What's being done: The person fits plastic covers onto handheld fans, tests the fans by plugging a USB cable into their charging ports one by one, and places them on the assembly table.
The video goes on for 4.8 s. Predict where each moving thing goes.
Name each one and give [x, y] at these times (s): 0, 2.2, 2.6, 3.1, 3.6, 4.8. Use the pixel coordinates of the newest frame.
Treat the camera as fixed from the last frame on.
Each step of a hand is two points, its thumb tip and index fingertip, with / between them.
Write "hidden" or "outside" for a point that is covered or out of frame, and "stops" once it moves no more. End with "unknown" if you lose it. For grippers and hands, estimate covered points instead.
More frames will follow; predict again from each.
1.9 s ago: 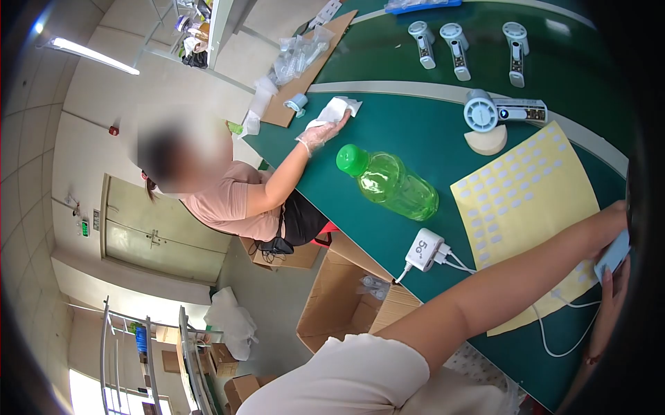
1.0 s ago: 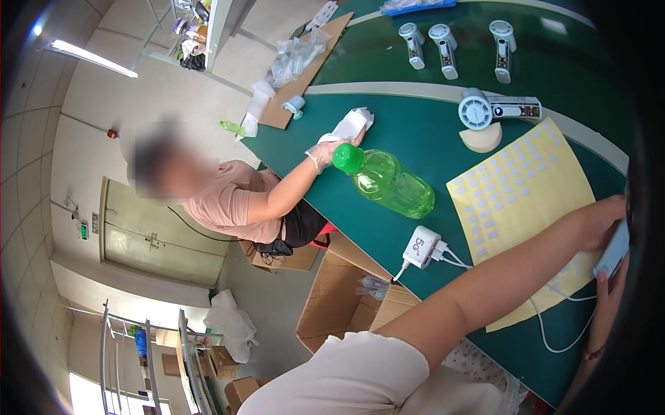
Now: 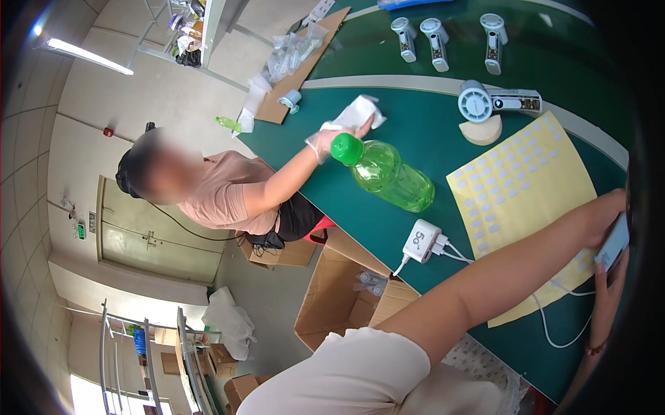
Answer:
right hand: [605, 266]/[619, 237] [622, 228]/[611, 237] unknown

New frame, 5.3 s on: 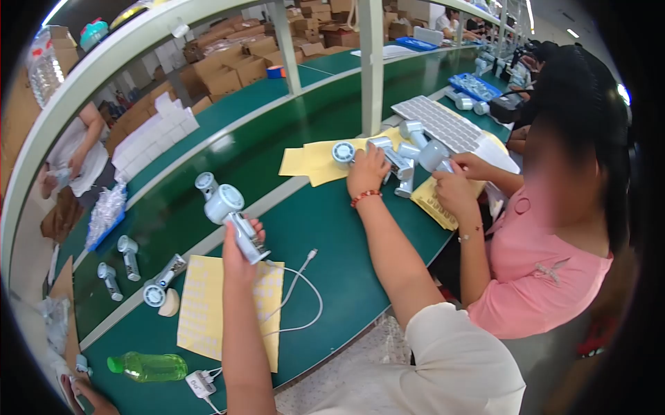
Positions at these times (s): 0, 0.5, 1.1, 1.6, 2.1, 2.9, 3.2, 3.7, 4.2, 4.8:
light blue handheld fan: [237, 220] [236, 215] [245, 270] [266, 270] [252, 293] [238, 271] [235, 276] [217, 266] [237, 278] [245, 308]
light blue handheld fan: [351, 157] [276, 189] [270, 258] [283, 253] [272, 276] [272, 253] [269, 254] [281, 235] [260, 279] [218, 281]
left hand: [228, 222]/[243, 217] [230, 217]/[235, 213] [244, 276]/[239, 264] [249, 292]/[233, 273] [238, 298]/[234, 294] [227, 274]/[231, 269] [217, 274]/[230, 267] [226, 276]/[206, 272] [222, 304]/[215, 276] [251, 305]/[223, 285]
right hand: [357, 160]/[359, 156] [267, 186]/[269, 186] [259, 262]/[258, 245] [271, 272]/[259, 248] [275, 278]/[269, 272] [263, 242]/[263, 245] [266, 233]/[260, 248] [277, 219]/[255, 240] [262, 284]/[257, 268] [248, 344]/[207, 311]

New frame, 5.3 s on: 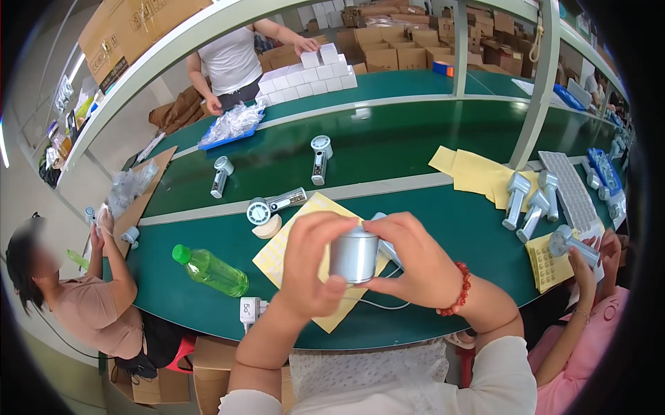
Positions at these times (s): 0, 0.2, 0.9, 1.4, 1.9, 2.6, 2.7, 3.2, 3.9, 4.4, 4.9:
light blue handheld fan: [353, 254] [368, 253] [371, 251] [367, 241] [378, 229] [377, 270] [379, 271] [379, 270] [368, 273] [359, 282] [364, 271]
left hand: [352, 274]/[346, 222] [377, 266]/[363, 221] [361, 263]/[376, 231] [348, 245]/[369, 224] [393, 261]/[371, 197] [385, 274]/[377, 243] [384, 278]/[378, 249] [378, 281]/[377, 255] [317, 290]/[333, 254] [306, 311]/[343, 274] [347, 297]/[351, 250]
right hand: [370, 280]/[367, 228] [374, 281]/[377, 232] [381, 268]/[391, 245] [377, 259]/[388, 235] [382, 254]/[391, 214] [383, 288]/[395, 260] [385, 288]/[394, 266] [382, 287]/[394, 275] [389, 305]/[387, 232] [388, 294]/[380, 253] [378, 298]/[378, 250]

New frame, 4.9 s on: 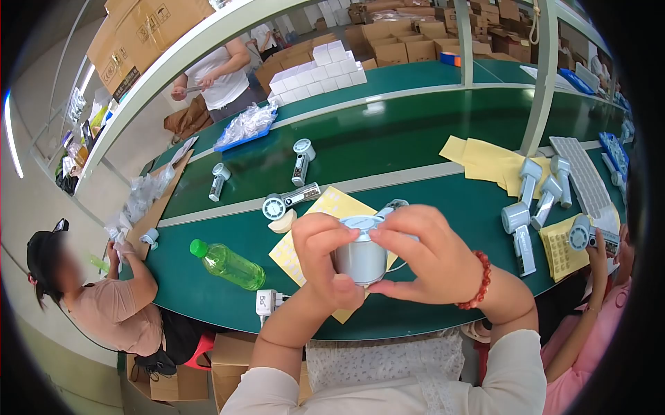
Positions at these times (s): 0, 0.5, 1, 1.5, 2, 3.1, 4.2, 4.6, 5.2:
light blue handheld fan: [362, 251] [378, 225] [379, 184] [337, 213] [328, 210] [334, 217] stops
light blue handheld fan: [396, 209] [396, 209] [396, 209] [399, 233] [393, 204] [360, 198] stops
light blue handheld fan: [519, 236] [519, 236] [519, 236] [519, 236] [519, 236] [517, 232] [385, 241] [366, 231] [374, 234]
light blue handheld fan: [529, 181] [529, 181] [529, 181] [529, 181] [529, 181] [529, 181] [517, 171] [408, 206] [405, 224]
left hand: [346, 277]/[352, 233] [375, 261]/[351, 195] [393, 216]/[376, 174] [346, 214]/[340, 208] [343, 213]/[338, 211] [379, 250]/[376, 232] [382, 244]/[393, 228] [364, 230]/[368, 227] [368, 234]/[374, 236]
right hand: [382, 282]/[376, 231] [393, 254]/[400, 204] [418, 176]/[421, 155] [401, 249]/[412, 234] [389, 215]/[401, 191] [510, 251]/[535, 227] [511, 174]/[521, 170] [416, 202]/[405, 196] [408, 233]/[404, 212]

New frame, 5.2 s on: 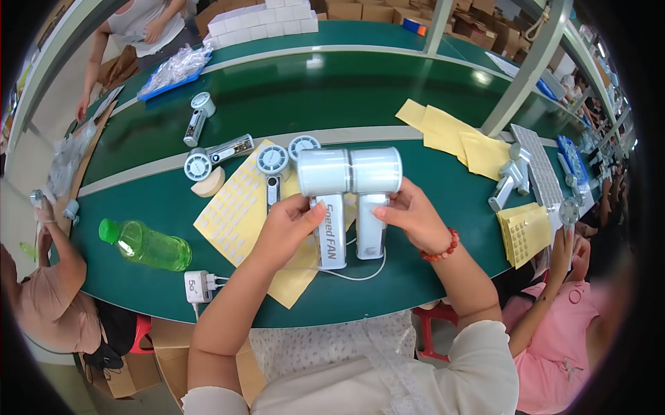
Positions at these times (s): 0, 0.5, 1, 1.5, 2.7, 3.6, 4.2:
light blue handheld fan: [327, 204] [361, 252] [342, 259] [332, 242] [325, 196] [359, 156] [374, 150]
light blue handheld fan: [374, 197] [411, 228] [405, 246] [411, 211] [414, 168] [414, 166] [398, 196]
left hand: [322, 206]/[326, 206] [338, 253]/[353, 221] [343, 283]/[352, 287] [336, 235]/[328, 203] [317, 193]/[313, 192] [361, 163]/[345, 156] [319, 200]/[342, 171]
right hand: [377, 209]/[368, 180] [395, 232]/[396, 203] [405, 264]/[412, 277] [394, 226]/[400, 192] [423, 176]/[410, 163] [429, 168]/[420, 157] [390, 241]/[406, 185]

